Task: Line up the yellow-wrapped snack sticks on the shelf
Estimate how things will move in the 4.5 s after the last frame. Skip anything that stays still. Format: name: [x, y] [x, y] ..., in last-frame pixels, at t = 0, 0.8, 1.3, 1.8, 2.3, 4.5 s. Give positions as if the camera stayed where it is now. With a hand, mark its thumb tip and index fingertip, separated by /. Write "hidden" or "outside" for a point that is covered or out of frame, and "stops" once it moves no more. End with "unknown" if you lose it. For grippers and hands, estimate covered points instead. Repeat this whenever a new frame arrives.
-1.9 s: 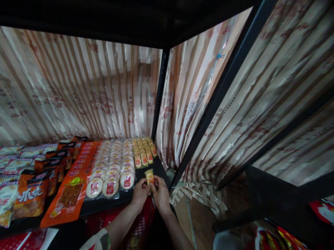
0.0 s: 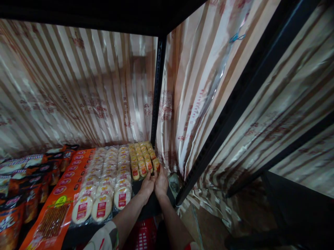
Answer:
left hand: [155, 176]/[151, 170] [152, 175]/[150, 169] [153, 177]/[150, 170] [154, 177]/[151, 172] [153, 182]/[156, 181] outside
right hand: [157, 172]/[159, 163] [155, 167]/[157, 163] [155, 170]/[155, 164] [156, 172]/[154, 164] [157, 176]/[154, 169] outside

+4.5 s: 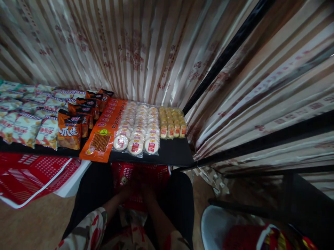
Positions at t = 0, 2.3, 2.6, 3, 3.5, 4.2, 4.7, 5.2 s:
yellow-wrapped snack stick: hidden [146, 183] [147, 183] [151, 182] [155, 179] [163, 179] [168, 180] [172, 181]
right hand: [145, 191]/[142, 190] [150, 174]/[151, 181] [154, 176]/[151, 176] [154, 183]/[153, 180] [160, 178]/[157, 177] [171, 183]/[171, 179] [178, 186]/[175, 181] [179, 189]/[178, 183]

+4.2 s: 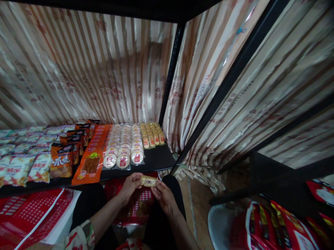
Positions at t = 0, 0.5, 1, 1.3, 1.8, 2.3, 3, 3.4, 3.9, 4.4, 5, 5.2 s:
yellow-wrapped snack stick: [148, 181] [151, 180] [154, 179] [155, 178] [157, 177] [157, 172] [154, 158] [152, 152] [151, 148] [148, 144] stops
left hand: [144, 181]/[143, 176] [145, 181]/[145, 175] [150, 178]/[147, 175] [150, 177]/[147, 175] [153, 171]/[151, 169] [156, 167]/[154, 165] [153, 156]/[152, 153] [152, 156]/[152, 153] [151, 154]/[150, 150] stops
right hand: [155, 182]/[156, 181] [159, 182]/[158, 180] [160, 184]/[160, 181] [162, 183]/[162, 181] [164, 181]/[162, 180] [158, 177]/[160, 174] [154, 161]/[156, 157] [153, 156]/[154, 152] [153, 154]/[152, 149] unknown

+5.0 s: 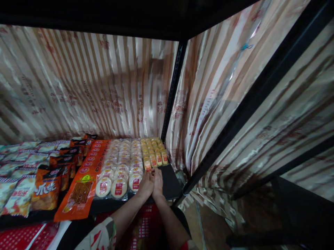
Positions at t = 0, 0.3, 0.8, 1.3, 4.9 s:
left hand: [152, 177]/[151, 172] [153, 177]/[152, 171] [154, 181]/[151, 173] [151, 209]/[154, 197] [129, 225]/[130, 221]
right hand: [152, 176]/[151, 172] [152, 176]/[150, 173] [153, 179]/[150, 174] [150, 197]/[146, 191] [134, 241]/[133, 226]

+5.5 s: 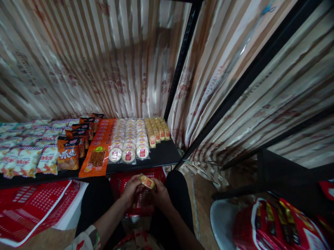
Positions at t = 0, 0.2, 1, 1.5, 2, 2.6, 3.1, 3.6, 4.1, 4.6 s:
yellow-wrapped snack stick: [148, 182] [148, 182] [155, 173] [161, 160] [162, 153] [163, 148] [162, 143] [162, 141] stops
left hand: [142, 181]/[142, 176] [143, 180]/[143, 175] [153, 170]/[152, 165] [156, 165]/[158, 162] [159, 161]/[161, 159] [160, 156]/[162, 153] [162, 151]/[162, 148] [162, 147]/[162, 147] [158, 149]/[156, 145] [158, 149]/[157, 145]
right hand: [154, 190]/[149, 180] [152, 189]/[149, 180] [156, 179]/[157, 170] [161, 165]/[163, 159] [162, 159]/[164, 153] [165, 154]/[164, 148] [165, 150]/[164, 144] [165, 147]/[163, 141] [163, 145]/[162, 139] [162, 145]/[161, 139]

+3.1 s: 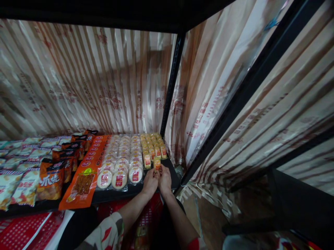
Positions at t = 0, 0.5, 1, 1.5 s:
left hand: [156, 174]/[157, 169] [156, 169]/[157, 168] [152, 172]/[151, 165] [152, 171]/[151, 165]
right hand: [160, 172]/[159, 164] [160, 169]/[158, 161] [158, 166]/[157, 159] [157, 166]/[156, 158]

